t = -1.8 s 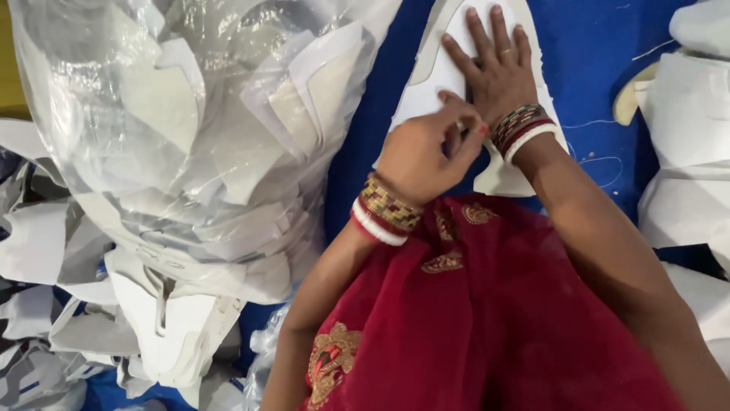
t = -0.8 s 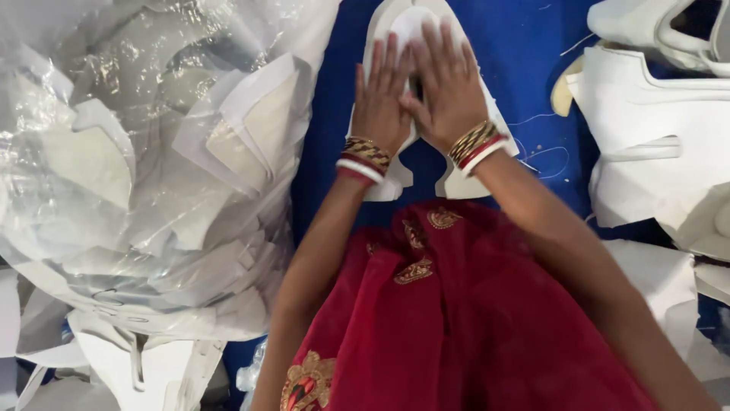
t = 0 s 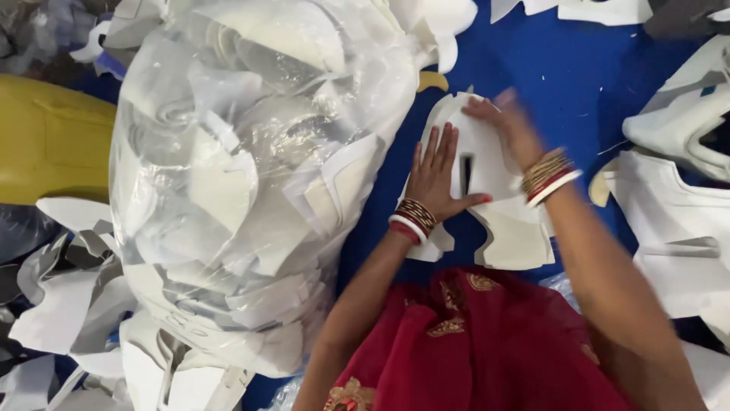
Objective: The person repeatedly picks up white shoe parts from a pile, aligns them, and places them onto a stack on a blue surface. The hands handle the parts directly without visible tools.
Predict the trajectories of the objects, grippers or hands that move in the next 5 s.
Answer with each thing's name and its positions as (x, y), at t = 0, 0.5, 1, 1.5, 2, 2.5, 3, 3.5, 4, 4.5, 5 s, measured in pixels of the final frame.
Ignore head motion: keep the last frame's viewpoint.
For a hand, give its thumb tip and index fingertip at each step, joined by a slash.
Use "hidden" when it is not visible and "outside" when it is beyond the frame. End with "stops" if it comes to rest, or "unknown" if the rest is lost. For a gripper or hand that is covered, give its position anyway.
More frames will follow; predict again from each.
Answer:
cream U-shaped shoe upper: (527, 6) (527, 6) outside outside outside (522, 154) (487, 136) (448, 145) (455, 137) (453, 145) (453, 145)
left hand: (483, 198)/(451, 130) (424, 158)/(433, 135) (439, 160)/(449, 144) (437, 159)/(442, 140) (461, 154)/(460, 125) (489, 192)/(490, 123) (434, 168)/(440, 144) (422, 154)/(411, 115) (431, 139)/(428, 124) (454, 185)/(460, 133) (453, 200)/(441, 154)
right hand: (491, 116)/(471, 104) (465, 62)/(471, 40) (517, 37)/(520, 24) outside outside (532, 169)/(620, 86) (536, 167)/(543, 137) (483, 160)/(494, 125) (487, 157)/(486, 131) (476, 173)/(484, 134) (421, 137)/(428, 98)

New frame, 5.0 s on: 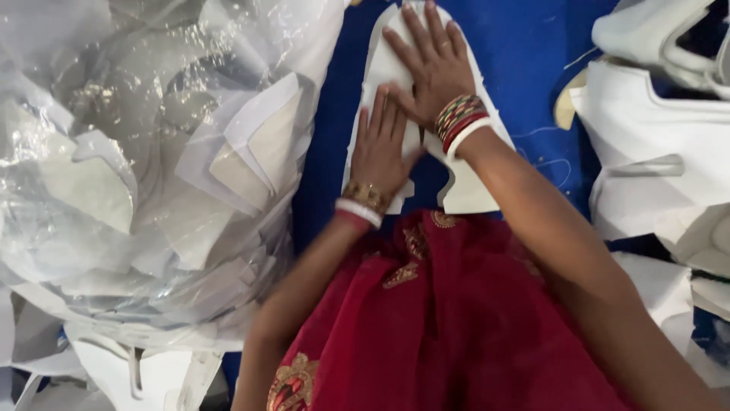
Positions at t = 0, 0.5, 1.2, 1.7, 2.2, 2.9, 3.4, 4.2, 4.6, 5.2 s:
white perforated shoe vamp piece: (662, 139) (662, 139) (681, 142) (717, 150) (639, 156) (590, 136) (426, 72) (431, 78) stops
left hand: (426, 152)/(408, 99) (427, 204)/(415, 145) (438, 169)/(443, 142) (701, 212)/(705, 169) (597, 239)/(606, 210) (524, 249)/(551, 95) (391, 108)/(390, 66) (418, 84)/(401, 57) (419, 86)/(400, 58) (418, 86)/(407, 75)
right hand: (383, 82)/(386, 28) (383, 73)/(385, 19) (671, 169)/outside (691, 219)/outside (670, 194)/(727, 143) (588, 296)/(609, 216) (475, 103)/(461, 88) (451, 81)/(470, 71) (451, 82)/(471, 71) (445, 88)/(485, 74)

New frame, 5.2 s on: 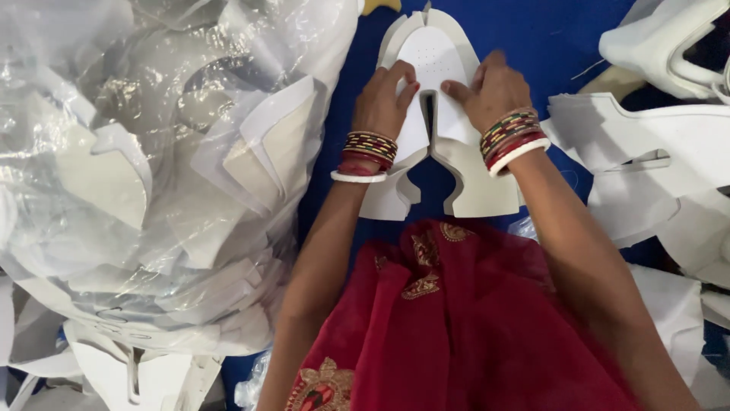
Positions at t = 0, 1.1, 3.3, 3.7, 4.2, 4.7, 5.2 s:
white perforated shoe vamp piece: (429, 80) (430, 80) (441, 105) stops
left hand: (418, 85)/(408, 73) (410, 129)/(415, 79) (426, 193)/(402, 134) (434, 204)/(414, 139) (436, 198)/(421, 140) (434, 195)/(411, 143) (419, 191)/(416, 144)
right hand: (444, 87)/(485, 75) (444, 121)/(465, 85) unknown

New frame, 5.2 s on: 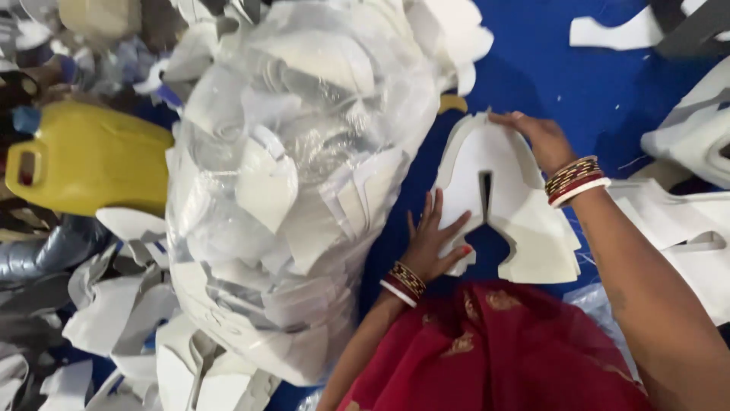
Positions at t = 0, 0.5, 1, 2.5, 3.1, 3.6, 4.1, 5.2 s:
cream U-shaped shoe upper: (451, 32) (429, 22) outside (525, 179) (480, 146) (478, 153) (473, 162) (473, 162)
left hand: (471, 248)/(469, 209) (452, 232)/(457, 202) (448, 228)/(458, 202) (456, 227)/(477, 227) (441, 157)/(434, 117) (441, 170)/(450, 141) (444, 170)/(448, 142) (425, 253)/(421, 241)
right hand: (510, 111)/(495, 105) (437, 8)/(446, 13) outside (561, 223)/(581, 110) (512, 157)/(519, 163) (508, 161)/(526, 160) (495, 174)/(470, 143) (453, 196)/(449, 161)

